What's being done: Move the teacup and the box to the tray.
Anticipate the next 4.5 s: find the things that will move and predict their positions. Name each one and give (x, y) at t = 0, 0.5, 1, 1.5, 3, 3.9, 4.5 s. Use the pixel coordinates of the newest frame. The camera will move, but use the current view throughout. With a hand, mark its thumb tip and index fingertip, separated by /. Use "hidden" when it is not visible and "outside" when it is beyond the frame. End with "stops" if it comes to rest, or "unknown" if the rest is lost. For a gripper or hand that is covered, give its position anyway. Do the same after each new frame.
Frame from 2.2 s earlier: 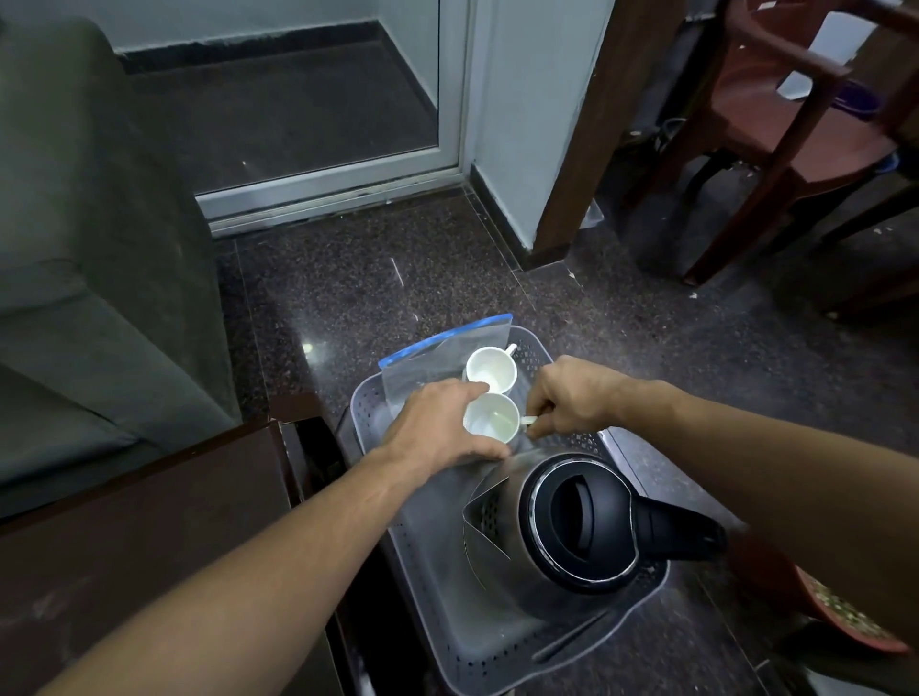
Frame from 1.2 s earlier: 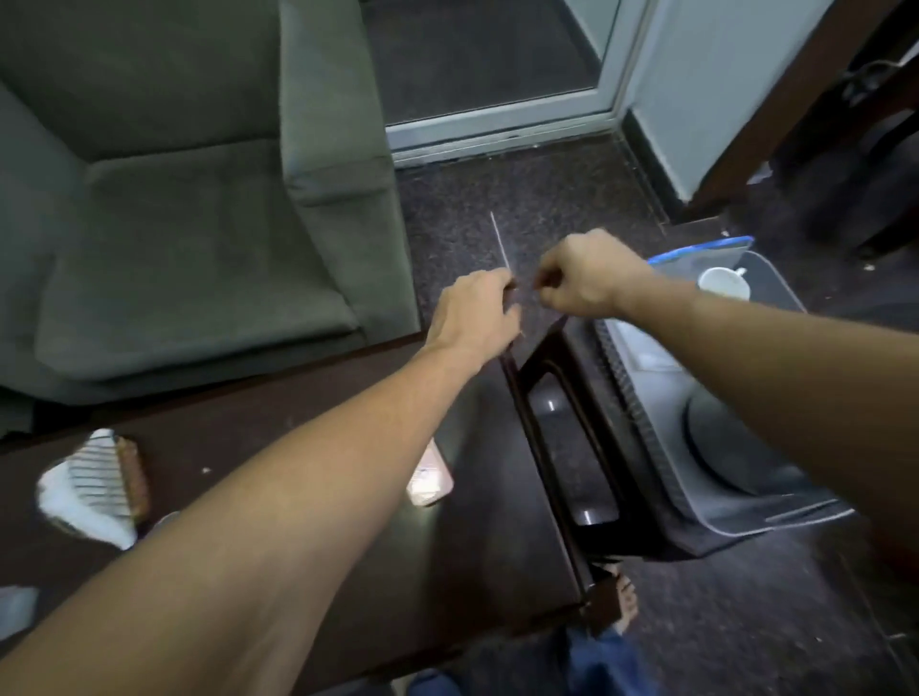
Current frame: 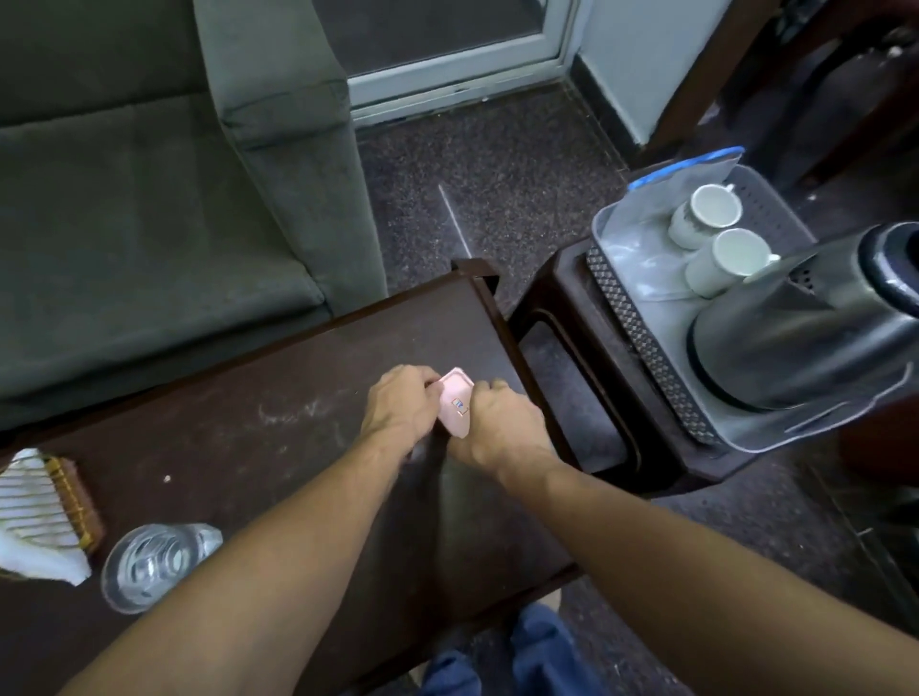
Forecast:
small box with pink lid: (455, 402) (672, 230) (660, 268) (652, 306) hidden hidden hidden
pink plastic lid: hidden hidden hidden (183, 633) outside outside outside
left hand: (435, 384)/(443, 384) (639, 209)/(639, 209) (619, 265)/(633, 270) (547, 221)/(552, 217) outside/(37, 695) outside outside
right hand: (452, 438)/(478, 399) (648, 269)/(685, 256) (657, 311)/(665, 292) (563, 224)/(590, 228) (178, 663)/(166, 615) outside outside

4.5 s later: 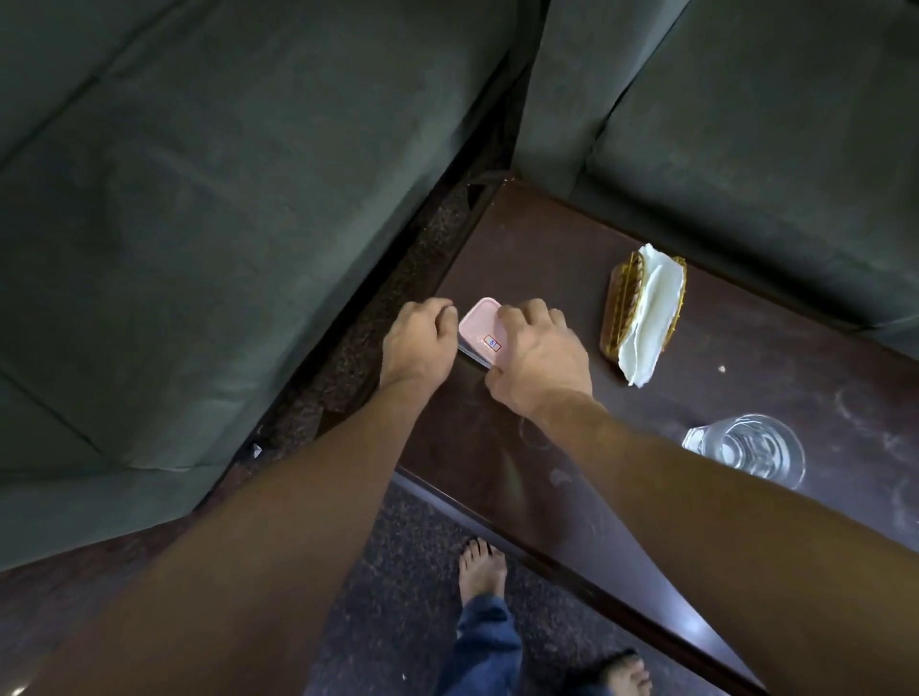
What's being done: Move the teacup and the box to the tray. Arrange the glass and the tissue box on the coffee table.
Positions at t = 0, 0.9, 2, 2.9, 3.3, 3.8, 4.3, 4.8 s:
pink plastic lid: (485, 330) (484, 333) outside outside outside hidden hidden hidden
small clear plastic container: (472, 349) (479, 344) outside outside outside hidden hidden hidden
clear drinking glass: (747, 451) (747, 451) (747, 451) (747, 451) (747, 451) (747, 451) (745, 452) (778, 444)
left hand: (448, 312)/(448, 304) (462, 334)/(465, 325) outside outside outside (870, 357)/(859, 355) (718, 424)/(728, 401) (743, 409)/(774, 404)
right hand: (494, 372)/(506, 316) (497, 367)/(495, 329) outside outside outside (810, 482)/(855, 402) (726, 490)/(803, 426) (761, 468)/(804, 439)

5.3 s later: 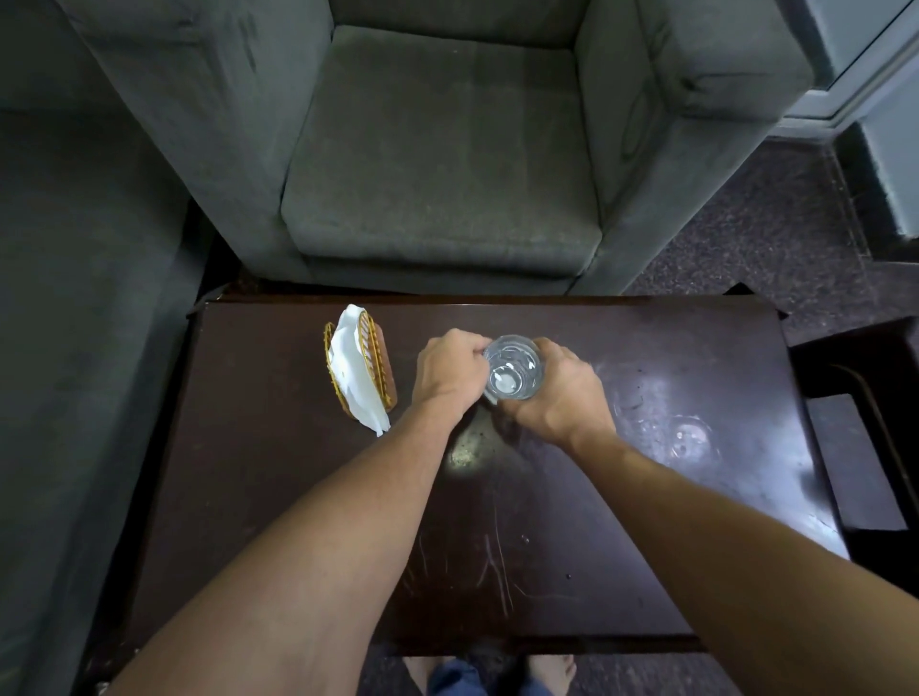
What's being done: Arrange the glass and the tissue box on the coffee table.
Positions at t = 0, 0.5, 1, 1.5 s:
wicker holder with white tissues: (360, 369) (360, 369) (363, 366) (390, 371)
left hand: (473, 352)/(494, 341) (422, 340)/(438, 309) (316, 349)/(318, 338) (347, 361)/(352, 335)
right hand: (495, 394)/(524, 355) (486, 376)/(546, 306) (366, 357)/(369, 356) (389, 375)/(378, 369)

